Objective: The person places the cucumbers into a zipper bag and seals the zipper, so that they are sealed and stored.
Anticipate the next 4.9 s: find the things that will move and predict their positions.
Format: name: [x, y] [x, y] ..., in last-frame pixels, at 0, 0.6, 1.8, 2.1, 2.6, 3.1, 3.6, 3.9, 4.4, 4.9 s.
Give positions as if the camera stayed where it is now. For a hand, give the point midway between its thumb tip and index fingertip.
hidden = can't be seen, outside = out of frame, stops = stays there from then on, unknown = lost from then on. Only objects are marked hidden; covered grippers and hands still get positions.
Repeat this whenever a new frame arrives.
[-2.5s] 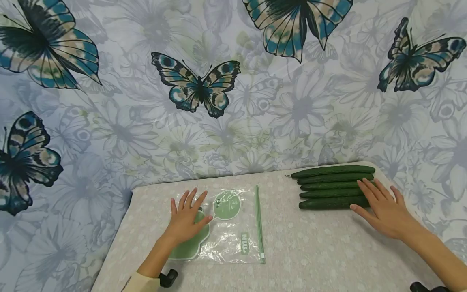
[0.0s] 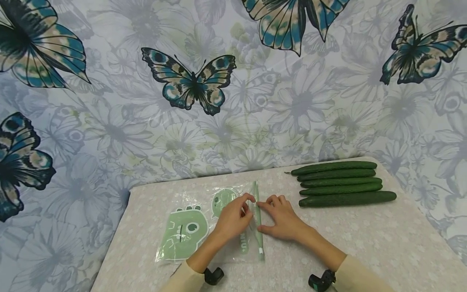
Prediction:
clear zipper bag with green dinosaur print: [210, 223] [201, 219] [201, 224] stops
long green cucumber: [347, 199] [347, 199] [347, 199] [347, 199] [348, 199] [350, 199] [353, 203] [354, 200] [330, 200] [300, 205]
left hand: [246, 207] [227, 204] [236, 206] [236, 207] [235, 206] [233, 206] [233, 207] [233, 207] [236, 206] [236, 205]
right hand: [251, 215] [252, 215] [298, 205] [337, 200] [378, 192] [380, 194] [388, 199] [388, 196] [367, 196] [334, 198]

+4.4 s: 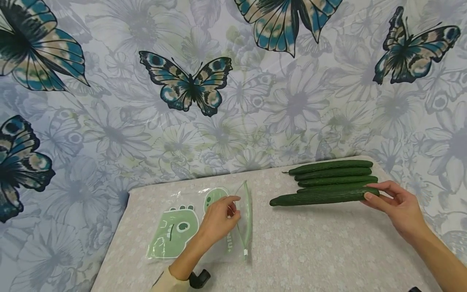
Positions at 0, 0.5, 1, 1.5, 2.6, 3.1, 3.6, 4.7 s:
clear zipper bag with green dinosaur print: [198, 223] [200, 222] [206, 221] [212, 219] [218, 219] [220, 216] [220, 218] [223, 220]
long green cucumber: [325, 197] [295, 202] [272, 207] [259, 208] [266, 213] [266, 210] [258, 216] [247, 240]
left hand: [234, 205] [234, 204] [241, 202] [246, 198] [254, 196] [256, 195] [256, 197] [256, 206]
right hand: [362, 193] [329, 196] [303, 199] [280, 200] [264, 210] [263, 209] [258, 216] [326, 198]

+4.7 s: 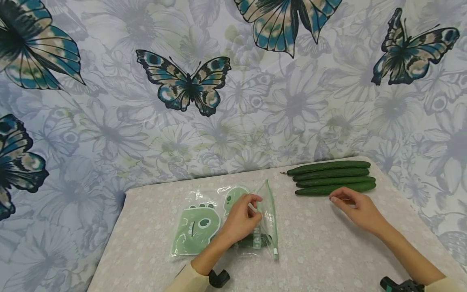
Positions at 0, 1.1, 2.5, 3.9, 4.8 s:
long green cucumber: [331, 190] [338, 191] [331, 198] [274, 215] [268, 216]
right hand: [325, 199] [359, 191] [359, 197] [299, 208] [267, 215]

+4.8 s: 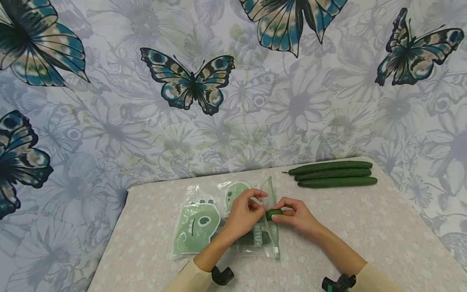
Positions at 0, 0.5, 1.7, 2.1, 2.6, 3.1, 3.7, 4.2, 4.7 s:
long green cucumber: [270, 215] [262, 222] [250, 233] hidden hidden hidden hidden hidden hidden
right hand: [268, 214] [259, 219] [285, 208] [331, 191] [361, 181] [359, 184] [366, 184] [367, 184] [358, 186]

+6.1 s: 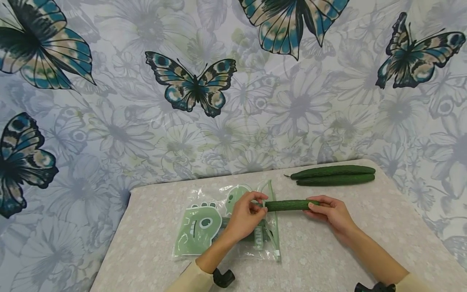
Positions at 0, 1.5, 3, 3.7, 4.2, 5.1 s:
long green cucumber: [277, 206] [269, 204] [262, 210] stops
left hand: [262, 204] [259, 202] [259, 202] [253, 203] [248, 203] [245, 204]
right hand: [301, 202] [261, 205] [257, 205] [304, 193] [356, 176] [364, 184]

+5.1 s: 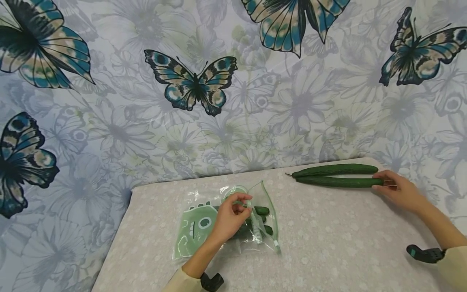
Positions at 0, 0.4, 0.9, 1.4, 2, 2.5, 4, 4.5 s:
long green cucumber: [340, 182] [341, 180] [327, 185] [303, 194] [270, 199] [265, 199] [221, 198] [221, 198]
left hand: [246, 203] [247, 203] [247, 203] [251, 202] [255, 200] stops
right hand: [367, 183] [370, 183] [361, 185] [334, 190] [298, 195] [279, 196] [255, 201] [254, 199]

